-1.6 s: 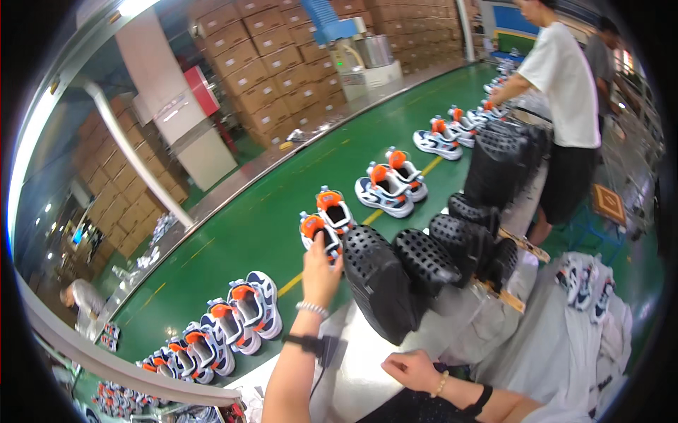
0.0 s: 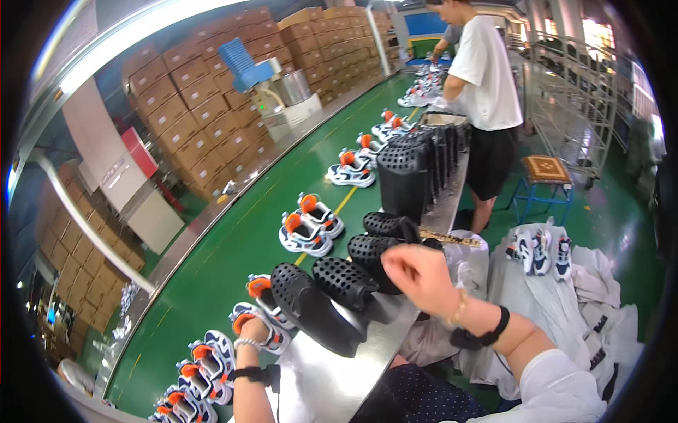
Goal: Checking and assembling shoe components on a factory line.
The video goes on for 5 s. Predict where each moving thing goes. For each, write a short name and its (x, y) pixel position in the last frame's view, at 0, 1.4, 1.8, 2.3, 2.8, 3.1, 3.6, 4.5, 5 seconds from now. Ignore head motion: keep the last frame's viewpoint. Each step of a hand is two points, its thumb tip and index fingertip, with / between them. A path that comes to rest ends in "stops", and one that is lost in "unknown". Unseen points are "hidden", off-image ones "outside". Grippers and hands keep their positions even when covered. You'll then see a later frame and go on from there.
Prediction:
white, navy and orange sneaker: (269, 299) (269, 299) (269, 299) (269, 299) (270, 317) (259, 328) (252, 328) (267, 320) (264, 321)
white, navy and orange sneaker: (261, 328) (253, 336) (252, 335) (246, 336) (228, 349) stops
black perforated shoe insert: (390, 224) (248, 338) hidden hidden hidden hidden hidden hidden hidden
black perforated shoe insert: hidden hidden hidden (396, 223) (396, 223) (390, 224) (310, 244) hidden hidden
left hand: (271, 323)/(269, 320) (269, 353)/(244, 345) (275, 355)/(257, 346) (253, 354)/(247, 347) (249, 317)/(247, 316) (256, 321)/(252, 316) (270, 340)/(267, 340) (267, 359)/(251, 352) (261, 359)/(244, 352)
right hand: (393, 271)/(393, 263) (246, 330)/(251, 322) (250, 337)/(258, 334) (257, 384)/(252, 376) (397, 229)/(399, 207) (398, 236)/(403, 215) (345, 276)/(350, 243) (250, 336)/(252, 332) (241, 340)/(245, 336)

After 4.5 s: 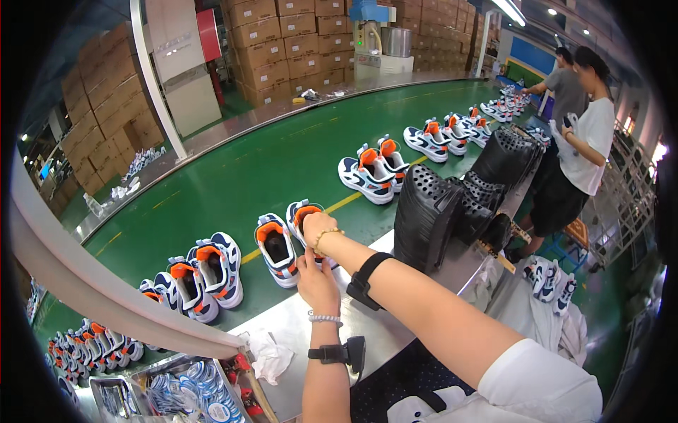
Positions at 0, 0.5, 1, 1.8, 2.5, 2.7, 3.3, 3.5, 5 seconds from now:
white, navy and orange sneaker: (307, 227) (304, 228) (466, 141) stops
white, navy and orange sneaker: (219, 270) (219, 270) (304, 222) (376, 194) stops
white, navy and orange sneaker: (192, 289) (192, 289) (192, 289) (311, 202) (294, 233) (312, 230) (325, 231) (321, 228) (298, 228)
black perforated shoe insert: hidden hidden (484, 190) (484, 190) (484, 190) (487, 187) (477, 188) (458, 151) hidden
left hand: (323, 262)/(309, 249) (316, 259)/(300, 246) (313, 248)/(307, 230) (348, 225)/(345, 216) (303, 220)/(300, 216) (315, 216)/(311, 217) (336, 230)/(330, 225) (326, 245)/(317, 223) (322, 237)/(322, 226)
right hand: (307, 232)/(309, 229) (301, 232)/(306, 229) (417, 305)/(414, 307) (427, 304)/(426, 307) (511, 239)/(509, 235) (501, 193)/(508, 186) (494, 192)/(509, 189) (493, 170)/(503, 170) (435, 279)/(430, 260)

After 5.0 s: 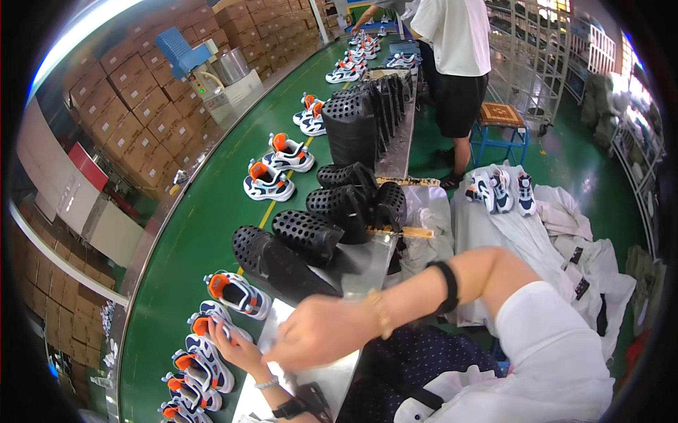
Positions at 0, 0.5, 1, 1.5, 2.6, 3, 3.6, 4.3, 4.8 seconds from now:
white, navy and orange sneaker: (238, 294) (234, 307) (235, 300) (221, 323) (223, 312) (251, 190) (251, 190) hidden hidden
white, navy and orange sneaker: (217, 325) (208, 341) (208, 341) (208, 341) (208, 341) (208, 341) (208, 341) hidden hidden
white, navy and orange sneaker: (210, 360) (210, 360) (210, 360) (210, 360) (210, 360) (222, 324) (298, 132) stops
white, navy and orange sneaker: (195, 373) (195, 373) (195, 373) (195, 373) (195, 373) (211, 353) (255, 209) (306, 148) (306, 148)
white, navy and orange sneaker: hidden hidden hidden hidden (210, 369) (210, 369) (210, 369) (257, 235) (238, 270)
white, navy and orange sneaker: hidden hidden hidden hidden hidden (200, 400) (200, 400) (230, 250) (232, 299)
black perforated shoe insert: (345, 174) (341, 173) (344, 170) (248, 262) hidden hidden hidden hidden hidden
left hand: (227, 330)/(221, 321) (228, 296)/(229, 299) (234, 322)/(239, 323) (241, 329)/(229, 319) (253, 333)/(231, 329) (239, 342)/(223, 341) (249, 220)/(227, 198) (257, 261)/(249, 254) (244, 289)/(244, 291)
right hand: (285, 354)/(266, 344) (345, 171)/(345, 154) (350, 183)/(353, 162) (294, 253)/(286, 232) (224, 312)/(225, 302) (302, 370)/(297, 365) (360, 308)/(358, 308) (358, 313)/(360, 311) (354, 311)/(354, 310)

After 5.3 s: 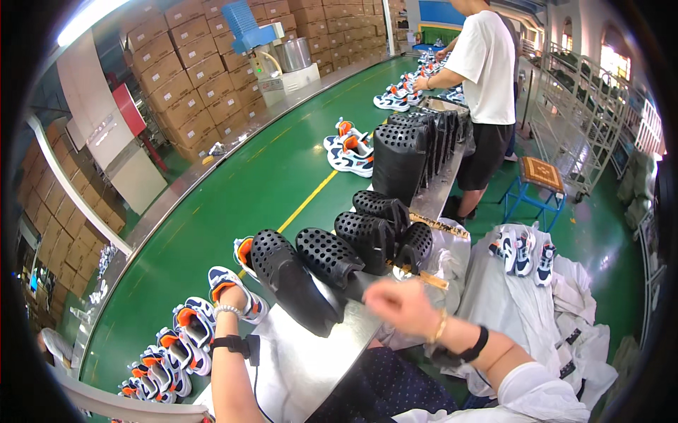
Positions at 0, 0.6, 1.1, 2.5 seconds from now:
white, navy and orange sneaker: (248, 257) (248, 257) (248, 257) (254, 277)
white, navy and orange sneaker: (236, 294) (240, 293) (223, 302) (218, 305)
black perforated shoe insert: (380, 205) (386, 203) (237, 287) hidden
left hand: (256, 296)/(255, 296) (245, 293)/(242, 288) (238, 312)/(215, 298) (250, 288)/(251, 279)
right hand: (370, 298)/(371, 293) (379, 236)/(399, 221) (248, 296)/(262, 273) (311, 296)/(299, 274)

